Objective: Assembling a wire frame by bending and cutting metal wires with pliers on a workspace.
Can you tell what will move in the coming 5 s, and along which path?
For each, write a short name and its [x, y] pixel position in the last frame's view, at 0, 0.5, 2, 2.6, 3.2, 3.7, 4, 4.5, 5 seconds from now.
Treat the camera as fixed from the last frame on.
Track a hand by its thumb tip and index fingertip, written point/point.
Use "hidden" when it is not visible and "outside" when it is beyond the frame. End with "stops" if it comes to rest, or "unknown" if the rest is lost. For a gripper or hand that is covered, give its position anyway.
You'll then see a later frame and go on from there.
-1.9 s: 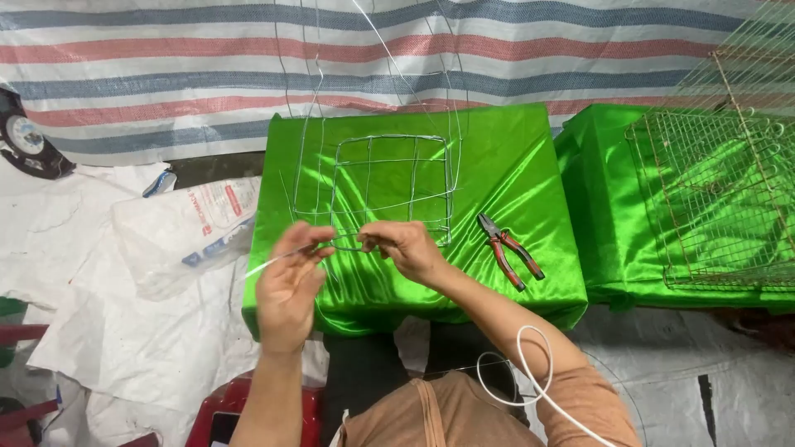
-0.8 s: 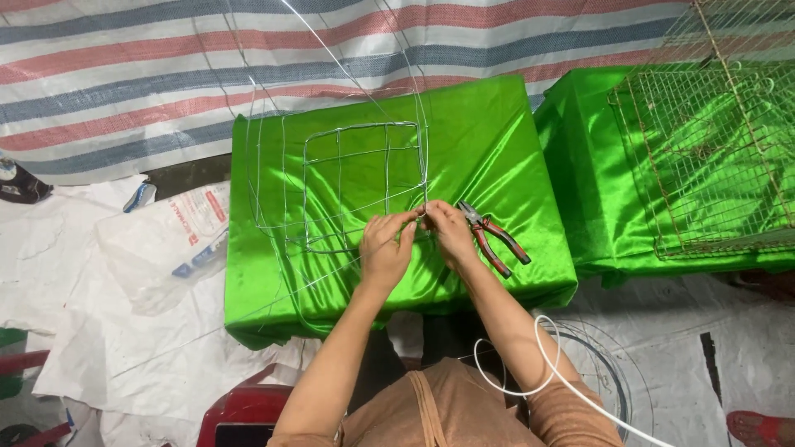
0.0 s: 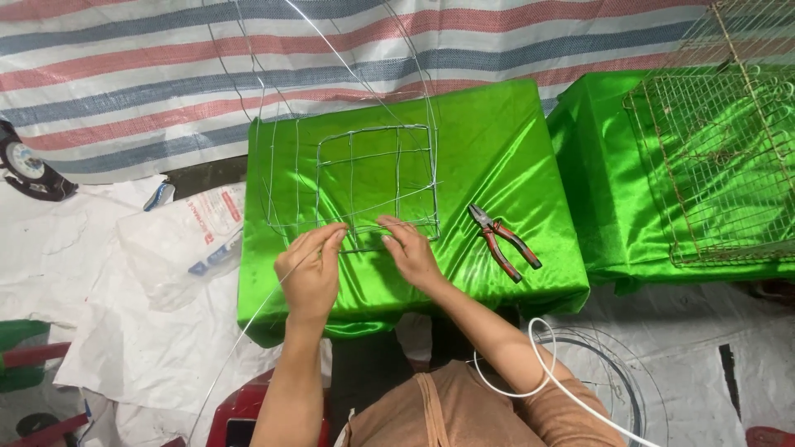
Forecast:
long thin metal wire: [308, 252] [302, 247] [406, 243] [392, 245] [391, 249] [419, 266] [422, 260] [436, 260] [423, 261]
left hand: [337, 229]/[343, 224] [326, 228]/[332, 224] [353, 233]/[317, 208] [361, 234]/[333, 215] [370, 239]/[367, 236] [375, 231]/[380, 233] [380, 228]/[389, 235] [375, 258]/[376, 245] [380, 232]/[391, 227]
right hand: [385, 237]/[377, 221] [384, 232]/[377, 211] [383, 251]/[378, 232] [382, 250]/[370, 242] [379, 252]/[368, 246] [385, 256]/[379, 253] [391, 248]/[386, 257] [399, 247]/[397, 250] [385, 253]/[378, 251]

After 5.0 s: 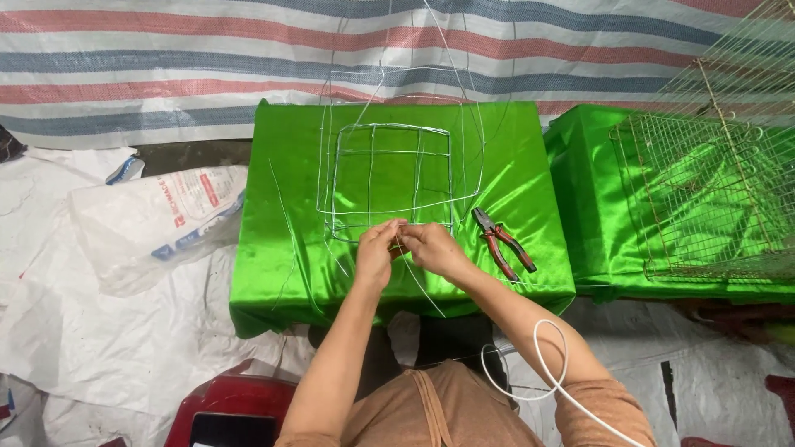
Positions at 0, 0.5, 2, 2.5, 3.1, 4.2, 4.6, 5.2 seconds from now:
red and black pliers: [498, 240] [498, 240] [498, 240] [498, 240] [498, 240] [503, 263] [432, 277] [427, 275]
wire basket frame: [395, 163] [394, 163] [401, 169] [405, 163] [411, 164] [408, 173] [412, 172] [416, 171]
long thin metal wire: [435, 255] [429, 236] [468, 202] [444, 183] [439, 185] [438, 198] [502, 197] [497, 194]
left hand: [392, 223]/[403, 220] [398, 219]/[406, 217] [415, 229]/[424, 226] [416, 230]/[424, 227] [417, 227]/[425, 223] [404, 235]/[413, 228] [395, 227]/[411, 225] [403, 229]/[416, 229]
right hand: [403, 241]/[393, 240] [408, 220]/[405, 231] [430, 242]/[427, 237] [411, 217]/[419, 224] [420, 215]/[415, 211] [502, 279]/[499, 274] [441, 309]/[423, 282] [440, 305]/[424, 280]

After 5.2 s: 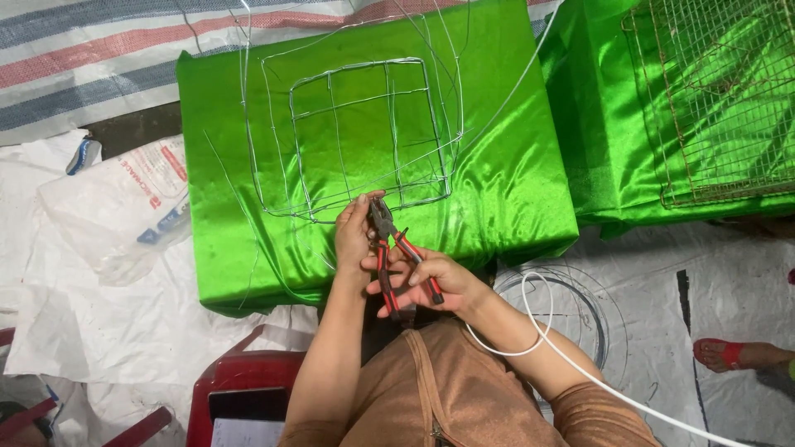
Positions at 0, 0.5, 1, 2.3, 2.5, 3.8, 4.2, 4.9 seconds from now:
red and black pliers: [397, 252] [392, 253] [391, 256] [391, 257] [391, 257] [415, 198] stops
long thin metal wire: [472, 139] [463, 140] [444, 143] [416, 134] [362, 127] [371, 128] [388, 132] [390, 133]
right hand: [415, 285]/[393, 259] [414, 281]/[393, 259] [405, 278]/[391, 261] [391, 277]/[392, 264] [395, 276]/[391, 261] [420, 192]/[435, 201] [426, 192]/[434, 196] [439, 188]/[435, 182]

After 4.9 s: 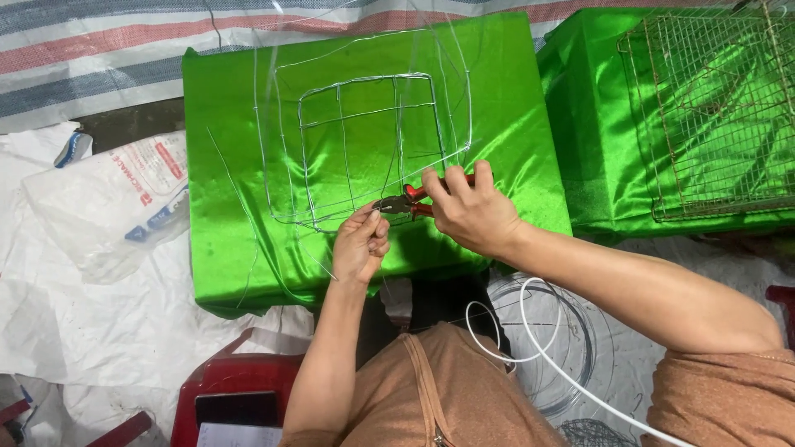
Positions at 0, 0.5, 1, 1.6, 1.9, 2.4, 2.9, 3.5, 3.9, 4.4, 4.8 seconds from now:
red and black pliers: [424, 200] [449, 218] [481, 209] [486, 215] stops
wire basket frame: [371, 137] [368, 135] [368, 133] [364, 132] [366, 132] [368, 131] [373, 129] [376, 142] [376, 159] [384, 152] [395, 151]
long thin metal wire: [397, 137] [398, 128] [394, 117] [386, 112] [362, 110] [383, 115] [392, 109] [398, 108] [371, 119] [358, 122] [362, 131]
left hand: [377, 213]/[381, 200] [374, 207]/[379, 198] [377, 205]/[382, 197] [379, 204]/[381, 197] [391, 203]/[395, 198] [389, 206]/[395, 197] [387, 207]/[392, 198] [366, 310]/[368, 292] [385, 189]/[383, 192] [377, 166]/[378, 179] [381, 168]/[384, 175]
right hand: [446, 191]/[441, 186] [465, 223]/[467, 223] [488, 240]/[487, 212] [378, 202]/[367, 201] [374, 196]/[365, 196] [385, 210]/[386, 205] [379, 199]/[377, 200] [377, 192]/[373, 194] [364, 199]/[367, 204] [367, 202]/[366, 207] [367, 195]/[361, 191]

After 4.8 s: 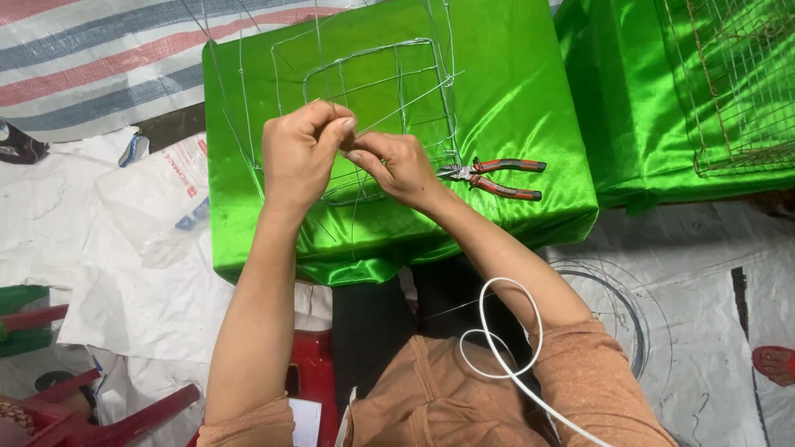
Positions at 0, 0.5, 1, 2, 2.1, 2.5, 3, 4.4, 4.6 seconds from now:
wire basket frame: [370, 102] [360, 118] [352, 121] [357, 119] [356, 117] [354, 124] [352, 125] [355, 137] [354, 138]
long thin metal wire: [333, 81] [336, 109] [338, 105] [334, 103] [331, 98] [334, 97] [332, 96] [389, 60] [349, 89]
left hand: [353, 116]/[356, 124] [251, 182]/[246, 162] [269, 156]/[266, 151] [338, 125]/[339, 136] [335, 123]/[337, 135] [339, 120]/[344, 130] [336, 122]/[343, 133] [375, 176]/[371, 178] [372, 178]/[373, 198]
right hand: [349, 152]/[344, 149] [351, 146]/[345, 137] [352, 139]/[348, 126] [387, 166]/[381, 157] [381, 165]/[372, 155] [377, 169]/[370, 168] [372, 174]/[365, 173] unknown

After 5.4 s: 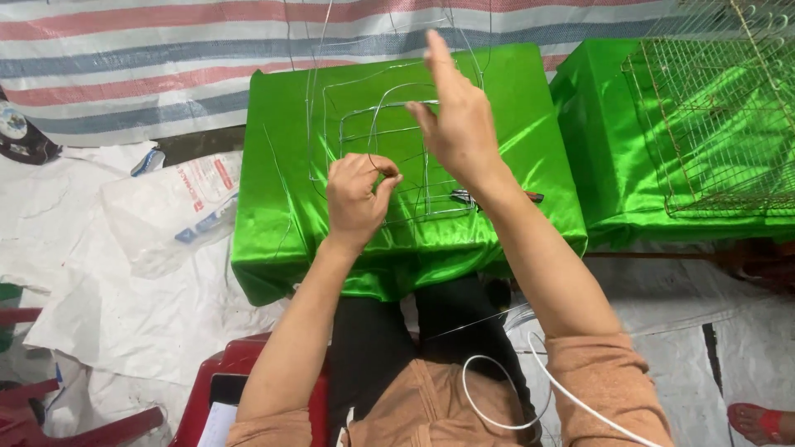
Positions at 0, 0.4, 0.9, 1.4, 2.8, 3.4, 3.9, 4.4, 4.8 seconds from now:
wire basket frame: [400, 142] [398, 145] [403, 148] [399, 142] [408, 152] [413, 152] [408, 151] [405, 151] [413, 148]
long thin metal wire: [388, 94] [385, 87] [385, 102] [381, 152] [384, 144] [388, 145] [382, 144] [378, 141] [400, 122]
left hand: [401, 169]/[396, 176] [396, 156]/[389, 155] [406, 166]/[402, 162] [389, 160]/[387, 151] [398, 163]/[406, 153] [401, 166]/[410, 147] [393, 165]/[404, 147] [389, 159]/[394, 142] [448, 130]/[470, 96]
right hand: [415, 112]/[421, 53] [437, 171]/[418, 173] [402, 100]/[400, 90] [418, 168]/[399, 152] [481, 147]/[477, 106] [489, 119]/[472, 115] [479, 115]/[464, 110] [475, 113]/[458, 107] [484, 134]/[479, 125]

